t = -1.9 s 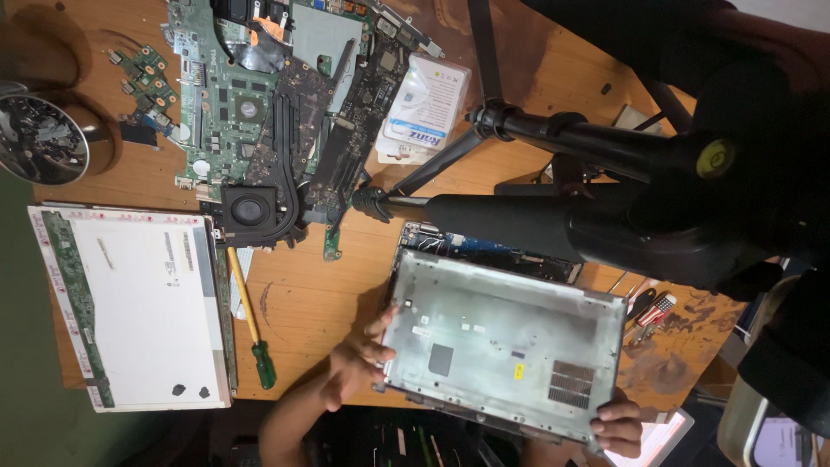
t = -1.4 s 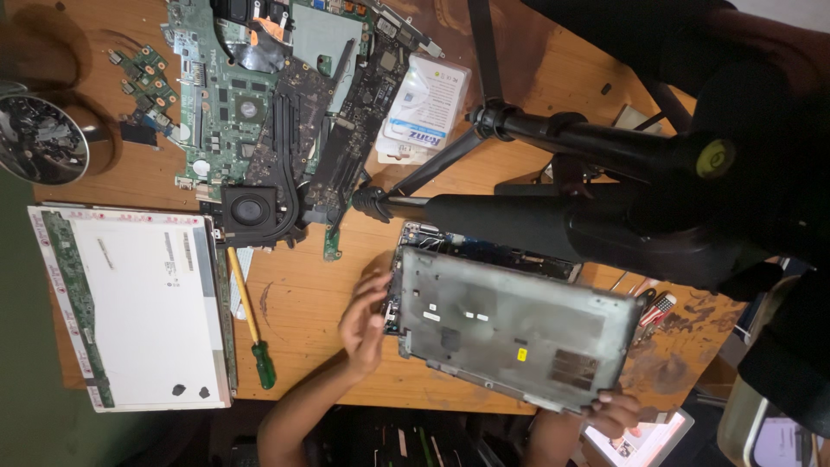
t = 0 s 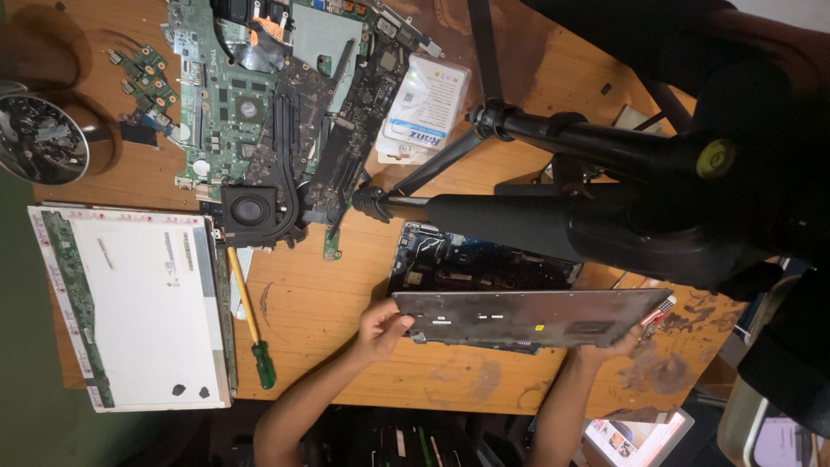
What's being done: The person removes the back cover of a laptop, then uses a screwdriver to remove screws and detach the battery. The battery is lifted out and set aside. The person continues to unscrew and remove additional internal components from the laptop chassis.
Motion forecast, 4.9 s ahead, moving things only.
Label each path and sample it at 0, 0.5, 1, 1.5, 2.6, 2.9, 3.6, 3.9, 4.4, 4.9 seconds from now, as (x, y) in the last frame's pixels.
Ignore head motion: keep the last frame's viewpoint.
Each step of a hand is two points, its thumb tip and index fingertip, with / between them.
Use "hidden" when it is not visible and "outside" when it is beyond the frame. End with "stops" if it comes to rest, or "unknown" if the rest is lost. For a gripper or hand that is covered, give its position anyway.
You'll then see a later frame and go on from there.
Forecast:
gray laptop back cover: (525, 318) (525, 318) (486, 303) (480, 298) (491, 302) (495, 307) (502, 315) (509, 326) (512, 329) (507, 321)
pink and white toothbrush: hidden (609, 329) hidden hidden (496, 368) (489, 378) (481, 381) (544, 396) (581, 365) (589, 349)
left hand: (410, 320)/(421, 309) (409, 325)/(420, 316) (383, 317)/(396, 281) (383, 318)/(403, 294) (393, 323)/(416, 307) (398, 318)/(421, 311) (400, 330)/(420, 322) (409, 327)/(417, 344) (411, 338)/(430, 342) (407, 339)/(416, 345)
right hand: (630, 324)/(624, 297) (595, 302)/(633, 300) (594, 324)/(600, 313) (611, 343)/(607, 321) (506, 375)/(502, 372) (493, 384)/(485, 371) (477, 392)/(485, 364) (535, 393)/(530, 392) (559, 369)/(545, 379) (562, 354)/(557, 360)

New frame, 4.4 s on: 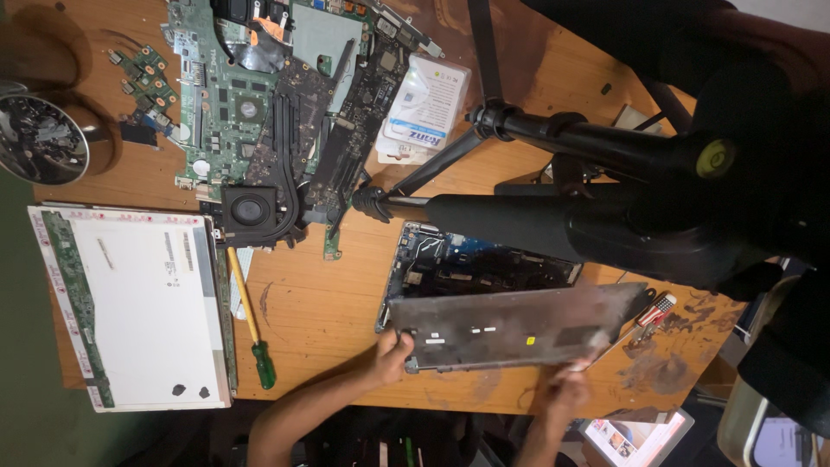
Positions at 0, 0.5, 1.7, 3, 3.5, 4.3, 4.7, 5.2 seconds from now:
gray laptop back cover: (511, 328) (506, 320) (495, 312) (500, 314) (498, 310) stops
pink and white toothbrush: (580, 365) (587, 349) (553, 306) (431, 325) (419, 332) (560, 334) (581, 307) (561, 307)
left hand: (409, 338)/(428, 342) (406, 339)/(415, 345) (389, 325)/(409, 319) (391, 329)/(414, 322) (389, 333)/(415, 326) (388, 323)/(409, 327) stops
right hand: (558, 368)/(544, 378) (561, 353)/(556, 360) (545, 315)/(562, 291) (439, 343)/(440, 323) (429, 349)/(427, 330) (546, 340)/(567, 317) (576, 317)/(590, 297) (553, 321)/(562, 301)

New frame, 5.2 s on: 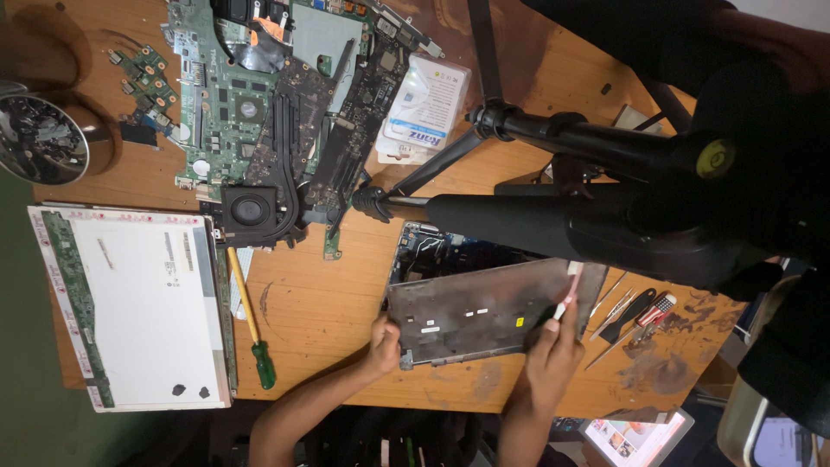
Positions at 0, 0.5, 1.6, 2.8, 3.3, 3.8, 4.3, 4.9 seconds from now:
gray laptop back cover: (493, 311) (498, 315) (497, 314) (532, 361) (677, 405) (680, 392) (659, 368) (661, 368)
pink and white toothbrush: (562, 307) (428, 353) (539, 382) (608, 327) stops
left hand: (390, 326)/(414, 328) (393, 325)/(412, 322) (375, 327)/(402, 325) (402, 335)/(429, 327) (380, 327)/(412, 319) (364, 326)/(401, 319) (393, 312)/(394, 298) (427, 313)/(420, 299)
right hand: (553, 321)/(562, 301) (442, 371)/(443, 348) (535, 390)/(541, 375) (571, 396)/(568, 384) (593, 412)/(583, 407) (596, 410)/(582, 408) (618, 415)/(606, 423) (501, 311)/(510, 298)

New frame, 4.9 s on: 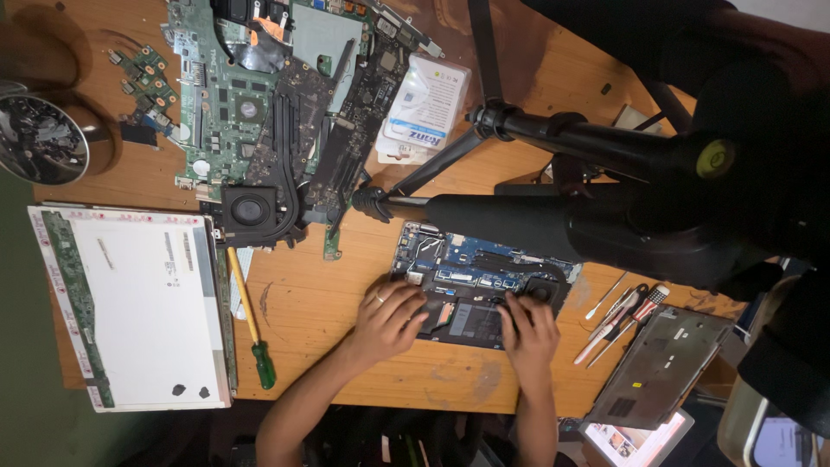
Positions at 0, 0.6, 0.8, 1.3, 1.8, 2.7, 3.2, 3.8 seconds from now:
left hand: (426, 313)/(419, 298) (425, 313)/(419, 292) (423, 311)/(420, 291) (370, 304)/(359, 285) (399, 294)/(390, 271) (399, 289)/(388, 274) (399, 288)/(385, 289) (407, 289)/(387, 283)
right hand: (500, 310)/(509, 298) (504, 308)/(505, 308) (504, 309)/(504, 305) (507, 309)/(508, 306) (514, 311)/(521, 304) (565, 316)/(570, 293) (566, 313)/(566, 296) (579, 310)/(577, 303)

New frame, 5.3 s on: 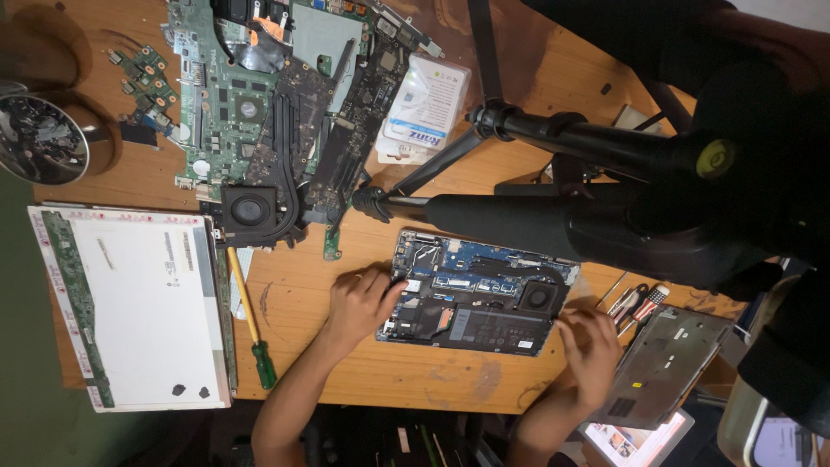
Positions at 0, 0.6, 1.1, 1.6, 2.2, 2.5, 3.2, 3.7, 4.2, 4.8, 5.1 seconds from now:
precision screwdriver with red, black and silver handle: (637, 318) (637, 318) (637, 318) (637, 318) (637, 318) (637, 318) (637, 318) (637, 318) (638, 316) (693, 409) (671, 406)
left hand: (404, 283)/(383, 291) (404, 285)/(383, 291) (405, 285)/(385, 289) (403, 285)/(382, 292) (402, 284)/(384, 288) (406, 291)/(395, 282) (436, 330)/(420, 325) stops
right hand: (561, 322)/(569, 315) (509, 337)/(527, 324) (454, 357)/(471, 330) (443, 355)/(442, 348) (465, 364)/(466, 358) (516, 324)/(526, 318) (593, 335)/(593, 337) (638, 355)/(640, 350) (613, 362)/(616, 349) (628, 370)/(661, 394) (654, 403)/(631, 389)

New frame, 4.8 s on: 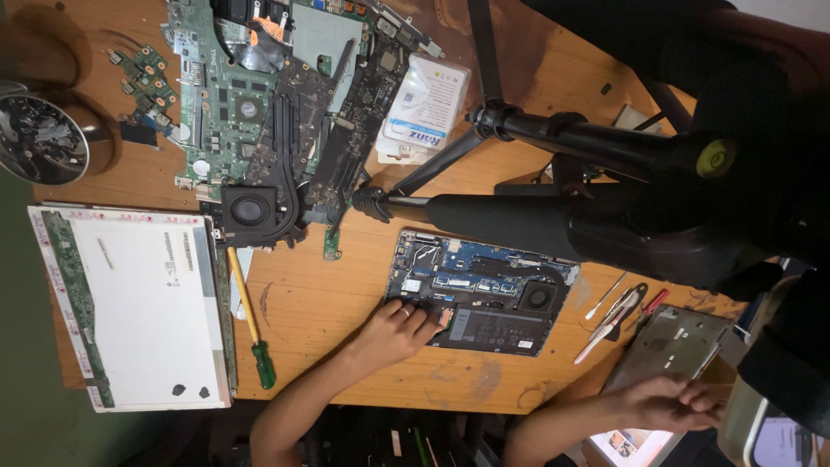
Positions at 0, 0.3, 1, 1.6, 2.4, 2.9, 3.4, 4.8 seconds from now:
precision screwdriver with red, black and silver handle: (694, 409) (672, 406) (632, 373) (618, 379) (609, 397) (611, 391) (616, 382) (632, 380)
left hand: (437, 329)/(421, 326) (436, 329)/(418, 329) (435, 330)/(419, 327) (435, 328)/(420, 325) (568, 344)/(579, 343) (572, 347)/(583, 351) (570, 344)/(584, 342) (580, 330)/(583, 328)
right hand: (628, 370)/(662, 394) (655, 403)/(632, 390) (614, 386)/(597, 368) (594, 367)/(600, 354) (567, 328)/(566, 330) (577, 335)/(573, 337) (572, 330)/(572, 336) (604, 356)/(597, 353)

